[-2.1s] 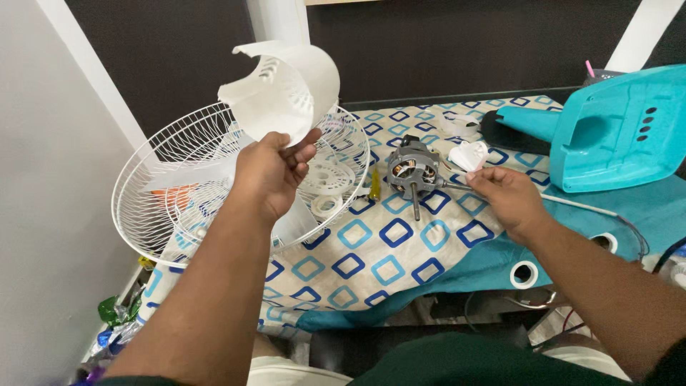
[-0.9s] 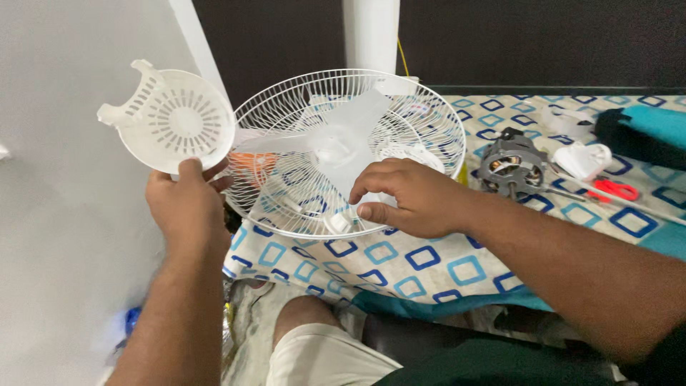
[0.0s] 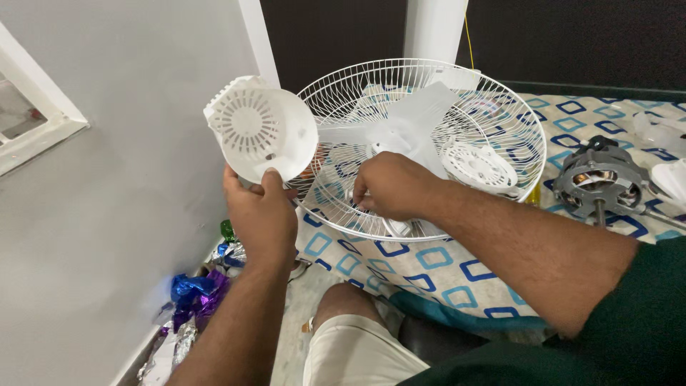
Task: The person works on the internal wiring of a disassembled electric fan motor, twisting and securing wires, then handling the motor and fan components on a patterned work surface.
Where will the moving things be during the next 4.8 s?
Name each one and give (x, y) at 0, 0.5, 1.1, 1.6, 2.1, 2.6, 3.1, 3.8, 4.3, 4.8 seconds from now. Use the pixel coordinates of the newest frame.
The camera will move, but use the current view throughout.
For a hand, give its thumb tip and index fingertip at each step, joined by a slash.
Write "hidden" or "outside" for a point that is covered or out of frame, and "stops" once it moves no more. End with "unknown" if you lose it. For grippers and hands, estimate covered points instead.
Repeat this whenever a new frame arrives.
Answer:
white plastic vented motor cover: (263, 131) (345, 122) (399, 146) stops
small white oscillation knob: (352, 198) (414, 175) (508, 182) (550, 188) (649, 205) (654, 180) (638, 191) (633, 202) (620, 190) (611, 189)
grey metal fan motor with shaft: (600, 179) (600, 179) (600, 179) (600, 179) (600, 179) (632, 180) (657, 208) (651, 233) (641, 226) (642, 225)
left hand: (273, 175)/(237, 158) (309, 154)/(284, 111) (328, 174)/(333, 128) (564, 172)/(549, 163) (628, 210)/(617, 230) (635, 187)/(630, 201) (615, 196)/(625, 215) (612, 204)/(624, 227) (602, 196)/(605, 209) (601, 191)/(580, 197)
right hand: (367, 208)/(360, 203) (416, 183)/(413, 174) (501, 189)/(505, 181) (557, 196)/(569, 184) (651, 224)/(680, 224) (662, 225)/(673, 217) outside (636, 213)/(682, 163) (633, 213)/(637, 204) (638, 216)/(646, 185)

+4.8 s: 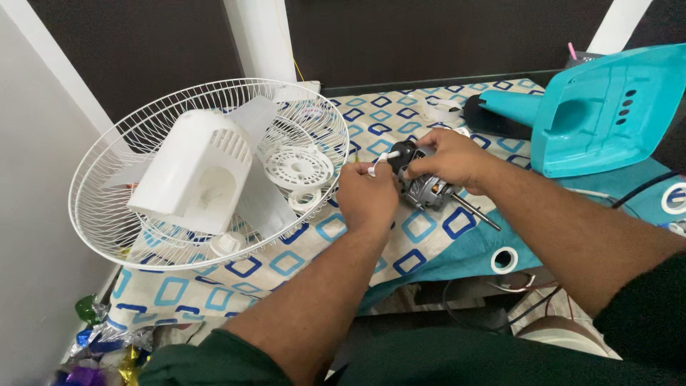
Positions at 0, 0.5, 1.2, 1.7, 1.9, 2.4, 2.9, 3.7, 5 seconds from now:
small white oscillation knob: (382, 162) (387, 156) (391, 151) hidden hidden hidden hidden (400, 159) hidden
left hand: (383, 164)/(373, 173) (391, 152)/(386, 160) (406, 148)/(396, 149) (423, 88)/(419, 135) (422, 84)/(426, 134) (401, 76)/(414, 109) (397, 74)/(413, 118) (394, 129)/(411, 139) (391, 145)/(406, 143)
right hand: (412, 176)/(416, 151) (418, 174)/(421, 150) (420, 175)/(420, 150) (424, 173)/(421, 150) (424, 171)/(420, 146) (421, 173)/(417, 146) (421, 173)/(417, 145) (426, 174)/(411, 144) (352, 129)/(386, 128)

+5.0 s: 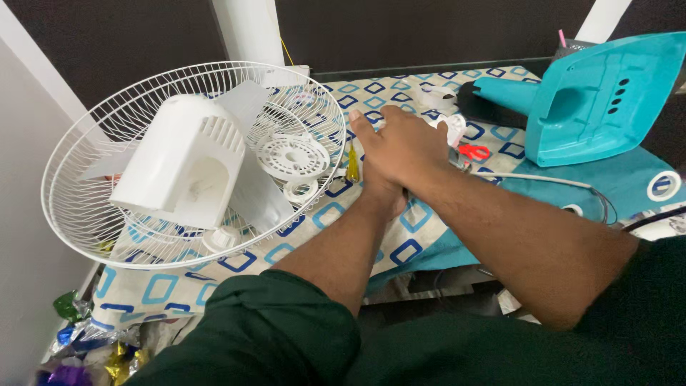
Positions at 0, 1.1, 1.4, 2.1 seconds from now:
left hand: (393, 135)/(407, 133) (374, 127)/(404, 133) (374, 121)/(405, 135) (374, 121)/(406, 131)
right hand: (355, 117)/(388, 117) (382, 157)/(397, 113) (388, 175)/(398, 107) (377, 173)/(389, 117)

